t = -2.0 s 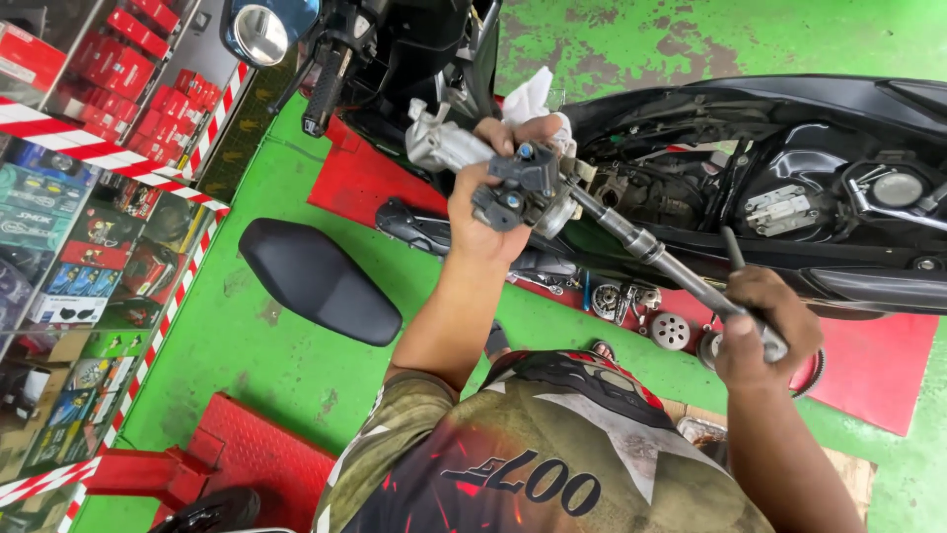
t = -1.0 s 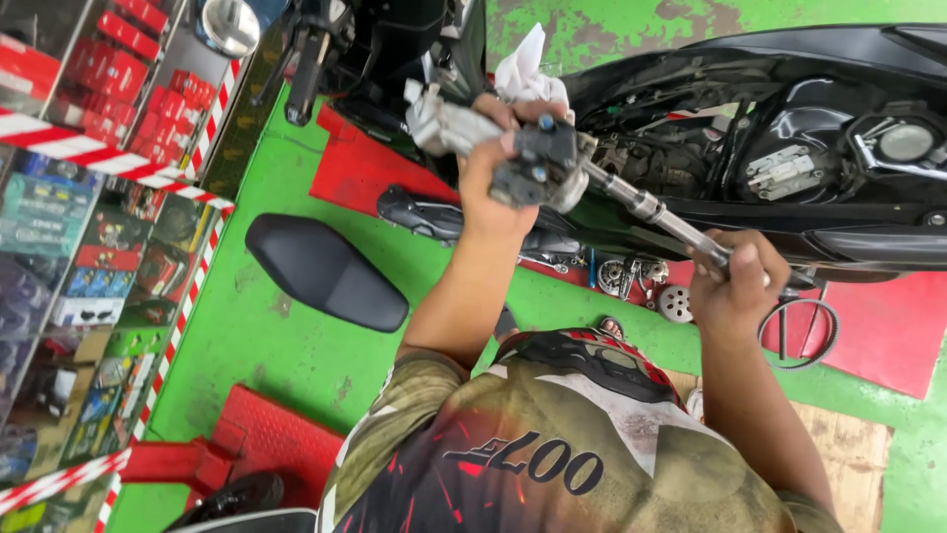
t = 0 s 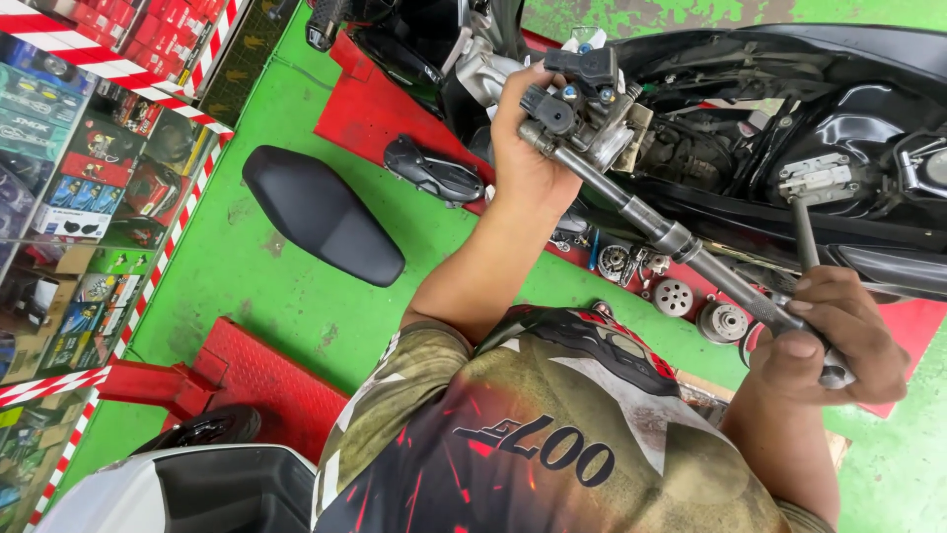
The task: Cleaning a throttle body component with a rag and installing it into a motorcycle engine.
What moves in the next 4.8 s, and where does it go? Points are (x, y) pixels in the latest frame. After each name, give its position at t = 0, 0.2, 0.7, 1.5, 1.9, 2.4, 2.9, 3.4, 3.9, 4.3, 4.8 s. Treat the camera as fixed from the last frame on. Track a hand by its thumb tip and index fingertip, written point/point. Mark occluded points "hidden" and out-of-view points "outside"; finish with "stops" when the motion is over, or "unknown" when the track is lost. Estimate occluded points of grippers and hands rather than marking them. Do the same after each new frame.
metal throttle body with intake pipe: (562, 102) (565, 103) (576, 105) (552, 129) (576, 117) (562, 116) (528, 124) (529, 126) (504, 228) (500, 318) (527, 309)
long metal socket wrench: (706, 266) (708, 266) (713, 269) (695, 255) (664, 240) (658, 238) (645, 278) (650, 333) (688, 385) (659, 417) (608, 425)
white rag: (587, 41) (589, 44) (576, 51) (555, 63) (600, 44) (589, 43) (571, 75) (579, 111) (539, 213) (522, 313) (541, 310)
left hand: (543, 69)/(552, 83) (547, 66)/(556, 82) (559, 68)/(584, 81) (553, 100)/(546, 98) (577, 85)/(566, 99) (562, 83)/(555, 100) (503, 92)/(517, 101) (514, 96)/(549, 103) (498, 202)/(514, 210) (501, 291)/(512, 300) (529, 294)/(532, 297)
right hand: (801, 349)/(806, 316) (802, 349)/(809, 317) (775, 353)/(802, 315) (782, 275)/(762, 265) (757, 262)/(732, 263) (756, 259)/(729, 264) (687, 323)/(691, 309) (677, 375)/(688, 368) (701, 410)/(704, 420) (646, 428)/(652, 441) (597, 434)/(598, 441)

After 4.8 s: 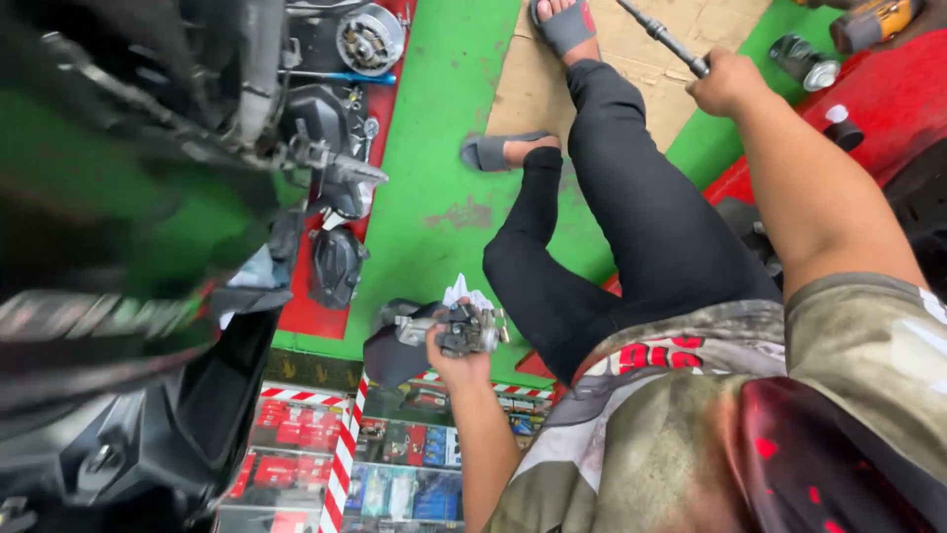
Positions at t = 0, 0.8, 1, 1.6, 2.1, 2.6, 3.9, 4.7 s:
metal throttle body with intake pipe: (462, 329) (457, 166) (458, 167) (467, 238) (488, 272) (476, 309) (395, 275) (393, 268)
long metal socket wrench: (678, 49) outside outside hidden hidden hidden hidden hidden
white rag: (463, 292) (466, 125) (467, 128) (465, 208) (473, 313) (497, 315) (427, 257) (434, 251)
left hand: (441, 329)/(445, 319) (433, 163)/(446, 153) (436, 170)/(446, 153) (441, 237)/(457, 235) (469, 279)/(463, 261) (472, 304)/(465, 306) (385, 283)/(385, 275) (378, 288)/(381, 261)
right hand: (686, 94)/(703, 80) outside outside (518, 190)/(471, 198) (500, 305)/(480, 301) (528, 312)/(508, 312) (443, 263)/(428, 269) (447, 259)/(433, 256)

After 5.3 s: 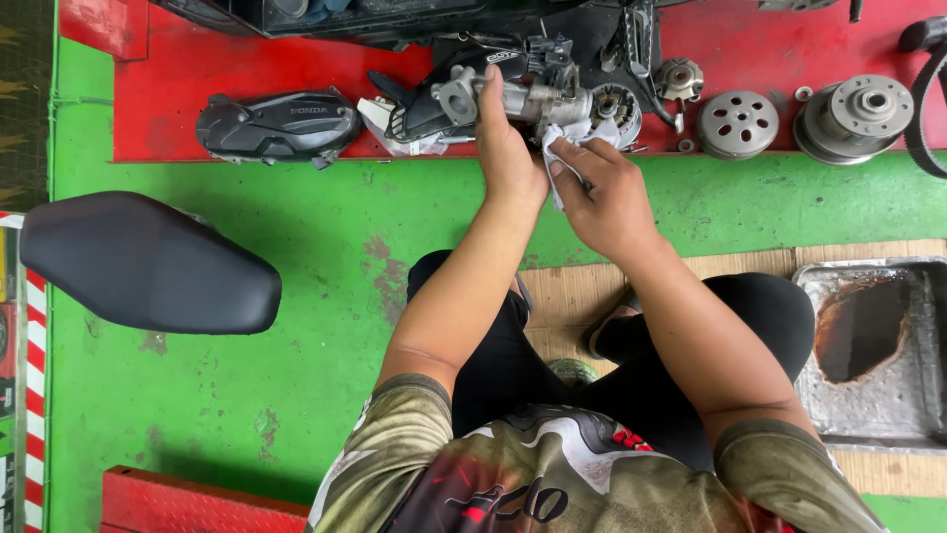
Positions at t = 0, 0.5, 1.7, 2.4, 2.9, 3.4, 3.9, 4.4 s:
metal throttle body with intake pipe: (530, 96) (545, 101) (615, 126) (648, 85) (554, 115) (564, 102) (606, 134) (606, 131)
white rag: (570, 148) (594, 124) (644, 139) (661, 150) (636, 152) (595, 161) (654, 154) (639, 158)
left hand: (495, 69)/(524, 76) (541, 81)/(558, 110) (633, 169)/(604, 124) (524, 100)/(571, 69) (511, 88)/(531, 70) (588, 103)/(558, 87) (625, 121)/(606, 114) (625, 122)/(598, 104)
right hand: (562, 165)/(557, 139) (576, 163)/(567, 121) (614, 183)/(626, 146) (627, 137)/(651, 105) (627, 172)/(623, 133) (588, 170)/(594, 136) (623, 146)/(643, 141) (606, 163)/(637, 154)

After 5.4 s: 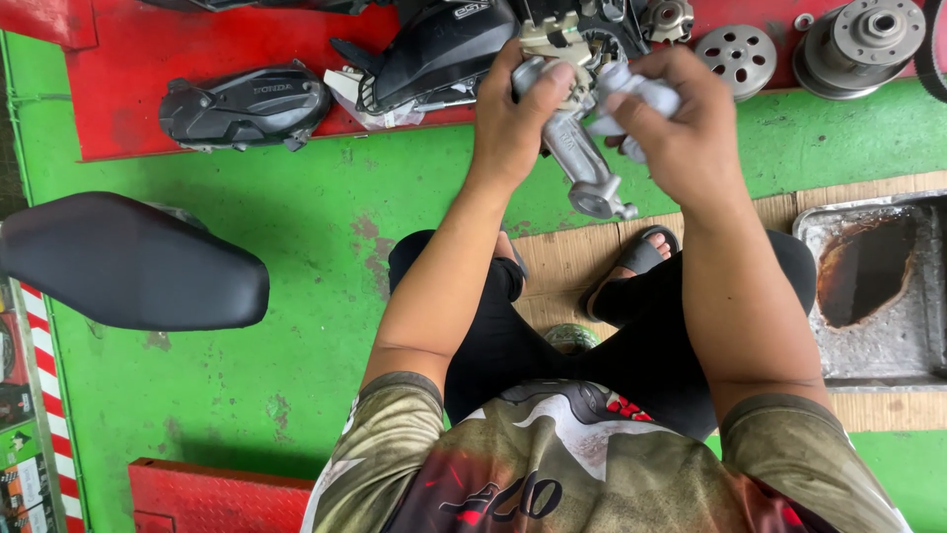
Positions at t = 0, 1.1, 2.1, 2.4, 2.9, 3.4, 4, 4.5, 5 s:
metal throttle body with intake pipe: (562, 101) (498, 109) (572, 157) (574, 153) (547, 157) (547, 158) (561, 175) stops
white rag: (633, 104) (628, 105) (654, 115) (653, 116) (616, 146) (637, 144) (641, 152) (654, 135) (637, 143)
left hand: (562, 73)/(563, 50) (440, 59)/(528, 45) (558, 80)/(641, 101) (561, 84)/(643, 111) (539, 76)/(638, 65) (540, 74)/(649, 54) (574, 97)/(649, 78) (560, 104)/(646, 87) (572, 111)/(629, 122)
right hand: (608, 98)/(628, 83) (626, 129)/(619, 99) (609, 117)/(628, 106) (622, 114)/(640, 106) (581, 142)/(600, 135) (620, 143)/(633, 129) (598, 182)/(636, 138) (624, 133)/(626, 132) (610, 145)/(600, 135)

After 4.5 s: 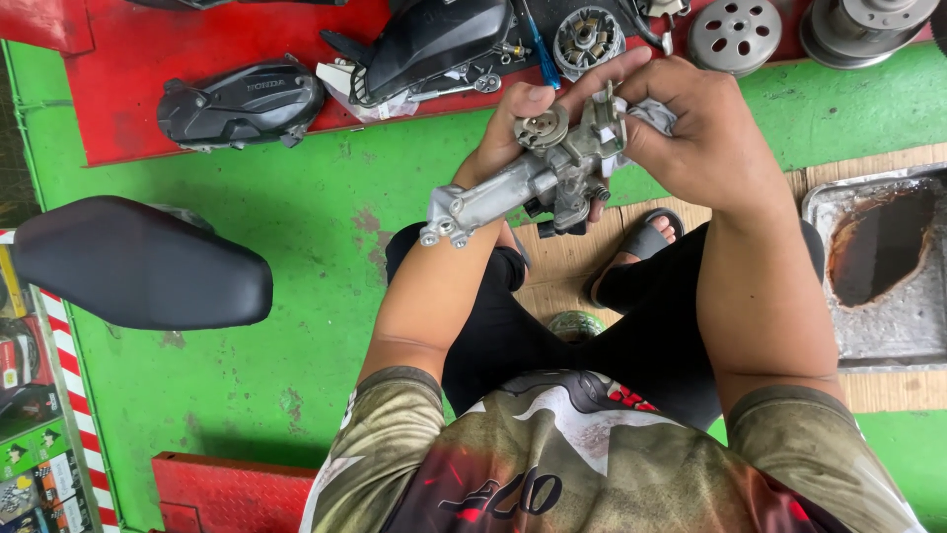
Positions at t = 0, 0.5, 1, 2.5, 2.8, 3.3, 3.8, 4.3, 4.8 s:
metal throttle body with intake pipe: (550, 166) (553, 167) (550, 167) (582, 77) (585, 76) (572, 85) (576, 97) (567, 96) (599, 63)
white rag: (648, 118) (629, 128) (615, 93) (520, 12) (523, 22) (518, 14) (551, 17) (526, 31) (532, 30)
left hand: (547, 90)/(639, 67) (559, 97)/(622, 105) (561, 91)/(607, 139) (556, 45)/(526, 40) (551, 49)/(535, 27) (548, 61)/(525, 29) (558, 81)/(559, 31) (539, 82)/(540, 32) (562, 57)/(522, 41)
right hand: (616, 117)/(619, 117) (600, 131)/(590, 121) (589, 94)/(609, 79) (575, 144)/(580, 22) (579, 144)/(588, 19) (585, 145)/(598, 42) (599, 151)/(593, 54) (573, 158)/(565, 57) (586, 125)/(594, 20)

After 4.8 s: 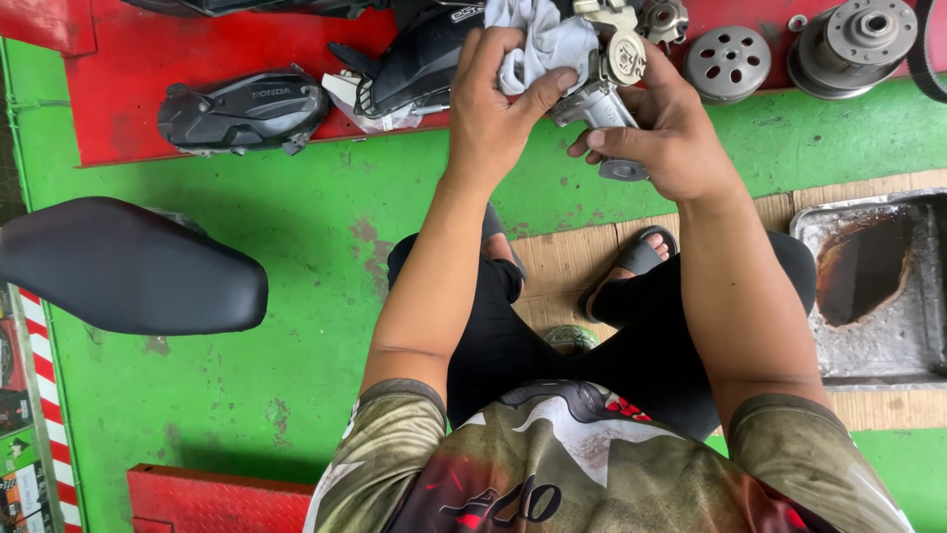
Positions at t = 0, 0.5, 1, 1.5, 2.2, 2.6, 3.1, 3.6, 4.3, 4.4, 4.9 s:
metal throttle body with intake pipe: (602, 81) (588, 89) (601, 87) (595, 89) (599, 88) (601, 83) (604, 82) (596, 101) (605, 110) (600, 106) (602, 102)
white rag: (540, 47) (524, 59) (546, 59) (510, 38) (535, 81) (546, 85) (539, 82) (515, 94) (517, 95) (519, 93) (503, 76)
left hand: (569, 73)/(530, 57) (560, 87)/(533, 55) (554, 86)/(545, 70) (514, 52)/(508, 58) (536, 99)/(533, 87) (548, 104)/(547, 84) (536, 90)/(536, 74) (542, 98)/(532, 92) (546, 98)/(540, 97) (545, 97)/(532, 98) (517, 66)/(514, 78)
right hand: (589, 139)/(599, 41) (573, 149)/(586, 43) (589, 138)/(590, 47) (613, 147)/(605, 73) (595, 138)/(608, 39) (591, 133)/(612, 30) (594, 133)/(613, 34) (611, 155)/(607, 94) (634, 147)/(589, 103) (618, 150)/(586, 120) (634, 138)/(594, 128)

